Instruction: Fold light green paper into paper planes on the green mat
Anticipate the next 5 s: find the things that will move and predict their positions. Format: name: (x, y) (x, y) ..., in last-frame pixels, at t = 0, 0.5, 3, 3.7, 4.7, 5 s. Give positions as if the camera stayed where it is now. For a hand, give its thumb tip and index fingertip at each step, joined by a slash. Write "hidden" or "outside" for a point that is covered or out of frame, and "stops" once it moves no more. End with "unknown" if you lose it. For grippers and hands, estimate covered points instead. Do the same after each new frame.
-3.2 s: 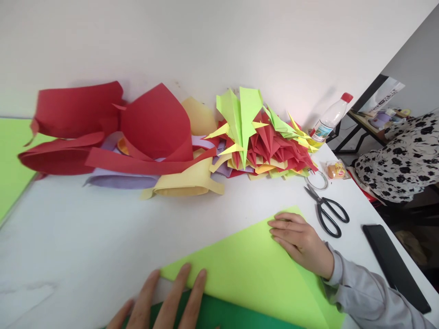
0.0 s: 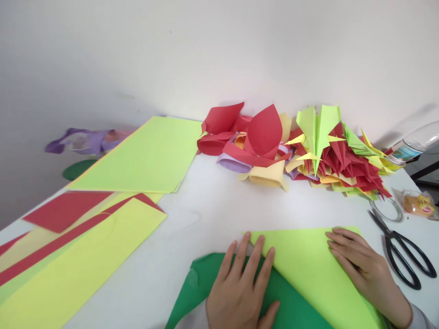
right hand: (336, 253)/(326, 249) (335, 253)/(327, 249) (334, 247)/(326, 243) (351, 251)/(328, 238) (343, 254)/(326, 241) (342, 254)/(326, 241)

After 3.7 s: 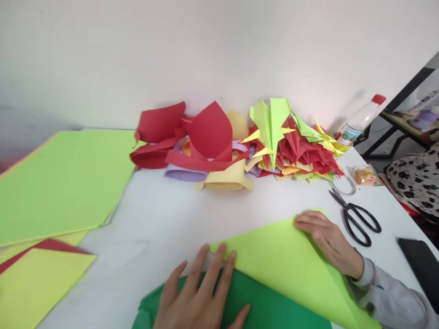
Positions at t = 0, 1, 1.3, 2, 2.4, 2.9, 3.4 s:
left hand: (237, 298)/(233, 255) (247, 302)/(236, 254) (249, 304)/(236, 254) (249, 307)/(238, 253) (248, 307)/(238, 252) (246, 307)/(236, 254) (243, 301)/(236, 259)

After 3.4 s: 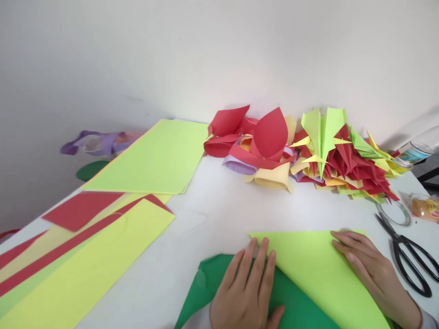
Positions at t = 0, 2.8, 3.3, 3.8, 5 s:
light green folded paper sheet: (320, 271) (323, 271) (324, 271) (329, 275) (325, 266)
right hand: (347, 257)/(332, 244) (345, 253)/(332, 244) (345, 252)/(332, 242) (347, 250)/(332, 242) (340, 245)/(330, 237)

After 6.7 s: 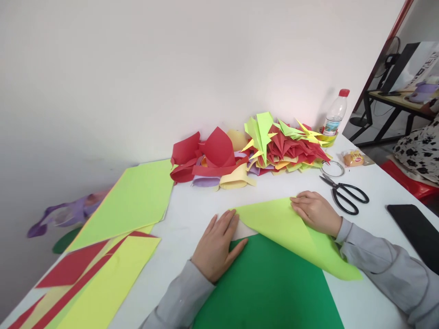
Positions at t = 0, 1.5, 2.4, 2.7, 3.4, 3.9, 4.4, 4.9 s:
left hand: (244, 239)/(241, 215) (264, 269)/(270, 233) (284, 297)/(289, 250) (288, 297)/(294, 255) (297, 317)/(302, 263) (300, 322)/(304, 264) (303, 328)/(309, 270) outside/(313, 275)

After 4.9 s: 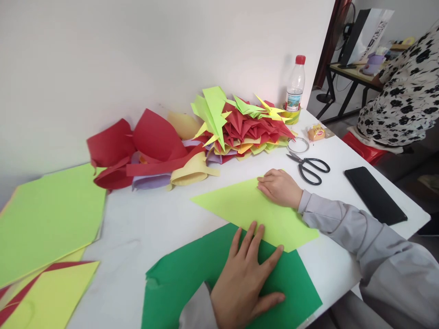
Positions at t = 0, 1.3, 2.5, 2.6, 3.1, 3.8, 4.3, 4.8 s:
left hand: (281, 302)/(283, 247) (278, 289)/(281, 248) (286, 307)/(284, 246) (275, 281)/(267, 230) (215, 213)/(194, 201) (214, 214)/(202, 205) (212, 217)/(201, 203) (206, 213)/(195, 200)

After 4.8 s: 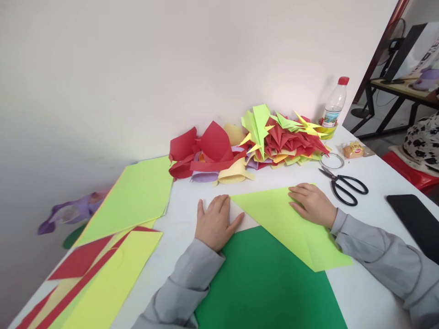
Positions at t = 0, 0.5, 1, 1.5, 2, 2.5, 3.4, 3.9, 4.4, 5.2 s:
light green folded paper sheet: (289, 222) (289, 222) (289, 222) (287, 218) (285, 210) (271, 206) (280, 203) (287, 196) (285, 195) (273, 204)
left hand: (241, 212)/(233, 198) (245, 217)/(236, 205) (254, 228)/(245, 211) (261, 233)/(253, 214) (262, 230)/(263, 228) (263, 238)/(270, 236) (256, 234)/(263, 233) (228, 215)/(235, 217) (219, 212)/(225, 213) (264, 242)/(271, 238)
right hand: (290, 203)/(287, 196) (290, 202)/(287, 196) (290, 202)/(287, 196) (289, 210)/(287, 197) (281, 241)/(277, 235) (276, 241)/(272, 239) (276, 231)/(274, 232) (285, 217)/(280, 218) (285, 217)/(280, 217) (274, 237)/(271, 237)

